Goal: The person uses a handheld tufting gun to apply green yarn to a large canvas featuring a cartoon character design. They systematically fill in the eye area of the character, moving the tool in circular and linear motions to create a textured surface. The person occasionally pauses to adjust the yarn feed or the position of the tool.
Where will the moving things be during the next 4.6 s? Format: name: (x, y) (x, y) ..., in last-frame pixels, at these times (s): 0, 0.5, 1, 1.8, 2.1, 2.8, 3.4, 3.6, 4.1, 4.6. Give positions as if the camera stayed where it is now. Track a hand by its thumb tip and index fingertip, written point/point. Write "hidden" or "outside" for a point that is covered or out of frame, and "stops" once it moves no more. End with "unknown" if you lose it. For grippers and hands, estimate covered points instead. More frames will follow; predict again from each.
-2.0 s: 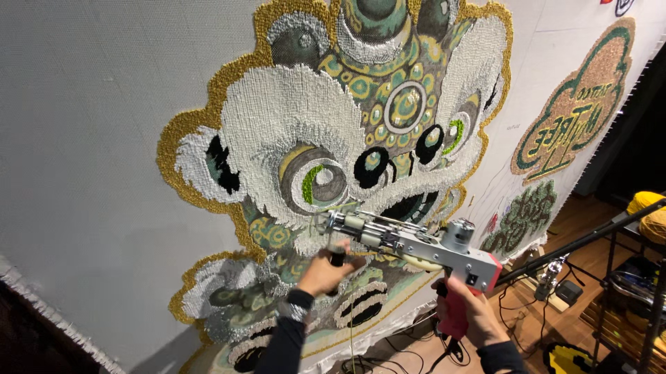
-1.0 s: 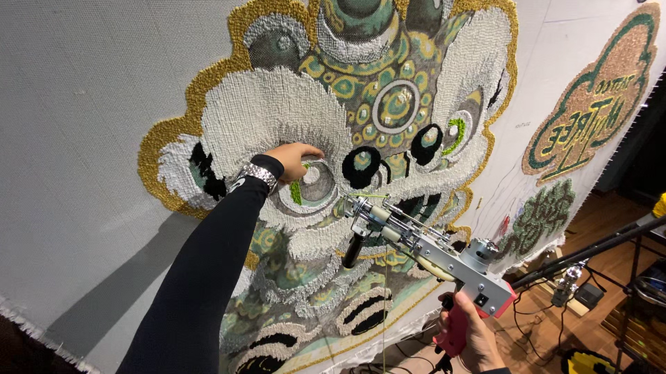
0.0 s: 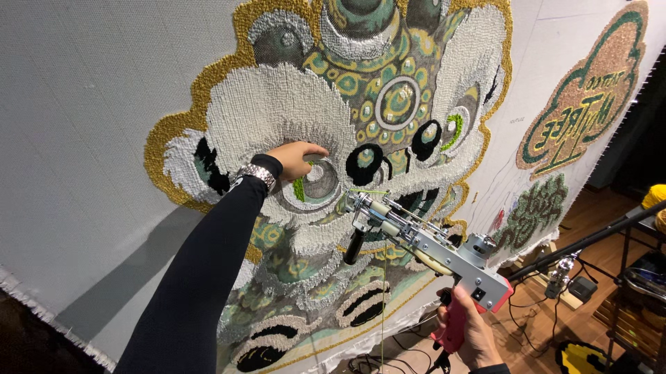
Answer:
silver and red tufting gun: (437, 250) (439, 248) (430, 241) (436, 240) (436, 239) (438, 229) (429, 218) (428, 215) (417, 204) (392, 200)
green yarn strand: (384, 283) (383, 281) (376, 286) (374, 302) (370, 299) (375, 288) (368, 277) (368, 276) (365, 270) (361, 258)
left hand: (303, 168)/(326, 153) (318, 159)/(324, 147) (358, 244)/(364, 223) (374, 248)/(380, 249) (375, 251)/(378, 254) (379, 235)/(377, 237) (375, 223)/(374, 223) (375, 220)/(372, 222) (369, 209)/(366, 211) (340, 201)/(333, 210)
right hand: (460, 291)/(447, 299) (461, 287)/(446, 294) (458, 277)/(443, 287) (470, 276)/(454, 287) (472, 276)/(456, 285) (460, 269)/(464, 282) (447, 254)/(450, 260) (445, 253)/(450, 258) (432, 240)/(443, 252) (406, 238)/(413, 226)

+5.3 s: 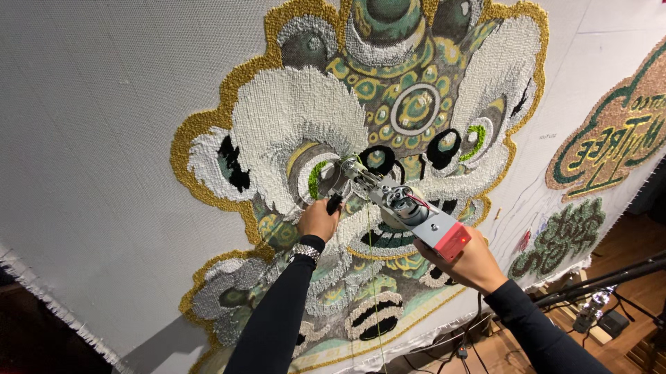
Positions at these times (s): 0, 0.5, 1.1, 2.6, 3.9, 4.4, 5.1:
silver and red tufting gun: (408, 209) (404, 209) (401, 206) (398, 203) (395, 207) (398, 212) (435, 214)
green yarn strand: (374, 265) (370, 266) (368, 262) (360, 262) (336, 165) (340, 169) (376, 272)
left hand: (339, 207)/(331, 207) (338, 203)/(332, 208) (341, 199)/(332, 209) (342, 198)/(337, 207) (339, 197)/(336, 214) (340, 198)/(340, 214) (378, 211)/(382, 221)
right hand: (418, 245)/(424, 234) (414, 244)/(423, 240) (423, 244)/(427, 221) (437, 233)/(429, 200) (436, 224)/(428, 197) (441, 223)/(432, 197) (493, 245)/(478, 204)

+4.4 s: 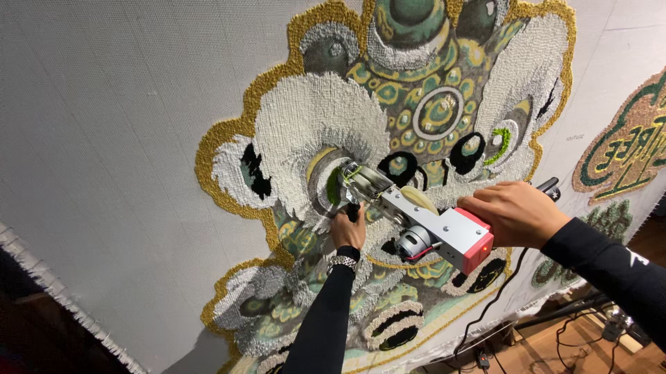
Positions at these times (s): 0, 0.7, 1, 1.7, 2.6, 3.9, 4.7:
silver and red tufting gun: (420, 218) (461, 221) (500, 227) (508, 249) (510, 252) (496, 271) (485, 301)
green yarn strand: (360, 175) (399, 280) (421, 291) (430, 297) (440, 296) (419, 317) (445, 239)
left hand: (359, 204)/(359, 220) (399, 217)/(403, 227) (422, 223)/(424, 242) (427, 243)/(429, 243) (419, 248)/(417, 232) (416, 266)/(425, 256) (459, 220)/(461, 215)
right hand: (469, 230)/(459, 203) (525, 253)/(509, 211) (540, 274)/(537, 246) (541, 298)/(526, 296) (545, 305)/(516, 299) (535, 320)/(501, 312) (531, 346)/(508, 350)

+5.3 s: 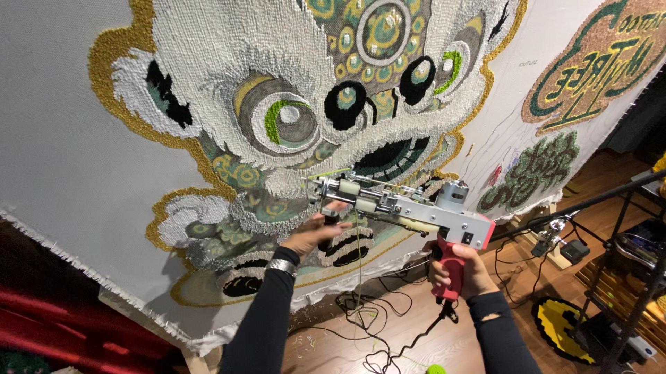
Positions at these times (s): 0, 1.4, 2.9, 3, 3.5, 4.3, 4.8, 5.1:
silver and red tufting gun: (416, 213) (417, 165) (370, 132) stops
green yarn strand: (359, 265) (361, 225) (342, 202) (342, 200) (339, 197) (335, 196) (308, 91) (302, 90)
left hand: (337, 232)/(341, 205) (342, 169)/(339, 166) (317, 130)/(315, 148) (313, 129)/(312, 139) stops
right hand: (457, 248)/(429, 250) (437, 201)/(433, 202) (380, 169)/(390, 155) (381, 169)/(394, 157) (384, 170)/(399, 154) (397, 172)/(401, 147) (404, 161)/(401, 134) (402, 158)/(396, 123)

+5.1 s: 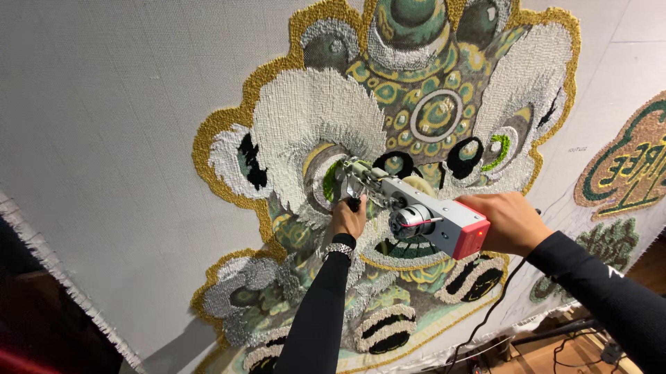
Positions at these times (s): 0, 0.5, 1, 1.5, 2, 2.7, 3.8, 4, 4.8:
silver and red tufting gun: (418, 208) (419, 210) (427, 211) (487, 200) (485, 210) (476, 209) (444, 217) (447, 220) (473, 218)
green yarn strand: (359, 166) (355, 168) (358, 170) (414, 277) (416, 280) (405, 281) (397, 279) (396, 279) (403, 283)
left hand: (365, 197)/(358, 211) (367, 197)/(361, 213) (373, 201)/(376, 209) (419, 204)/(415, 227) (413, 226)/(413, 228) (400, 235)/(401, 236) (387, 211)/(383, 218) (389, 216)/(384, 221) (405, 220)/(396, 228)
right hand: (461, 237)/(455, 204) (465, 232)/(455, 203) (475, 233)/(461, 196) (525, 236)/(526, 240) (523, 244)/(501, 239) (512, 243)/(507, 257) (477, 259)/(476, 240) (480, 262)/(479, 241) (506, 253)/(493, 250)

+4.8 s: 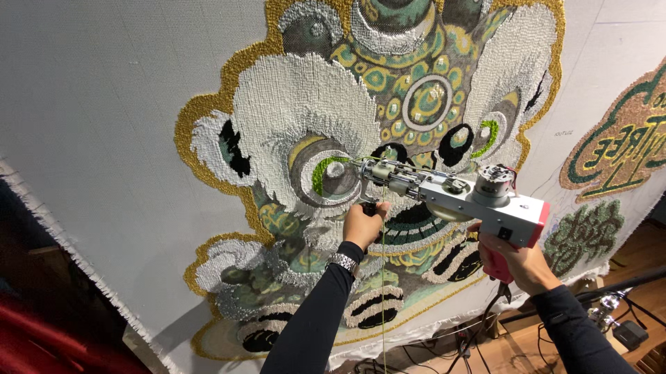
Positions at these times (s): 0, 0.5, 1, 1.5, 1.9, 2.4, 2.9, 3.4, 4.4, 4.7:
silver and red tufting gun: (454, 201) (452, 200) (423, 188) (408, 187) (404, 187) (403, 189) (402, 187) (401, 191) (469, 199) (449, 211)
green yarn strand: (384, 265) (380, 268) (371, 262) (356, 254) (360, 249) (350, 150) (342, 148) (340, 151) (406, 272) (395, 282)
left hand: (389, 204)/(381, 212) (386, 202)/(377, 210) (369, 189)/(353, 199) (343, 186)/(338, 189) (343, 182)/(336, 193) (345, 181)/(335, 193) (346, 178)/(343, 194) (347, 177)/(342, 197) (408, 206)/(403, 225) (384, 222)/(388, 221)
right hand: (482, 234)/(471, 232) (475, 232)/(468, 233) (434, 227)/(443, 201) (430, 222)/(441, 203) (427, 224)/(431, 201) (437, 228)/(441, 206) (438, 216)/(435, 184) (440, 215)/(431, 184) (507, 240)/(510, 231) (493, 238)/(479, 233)

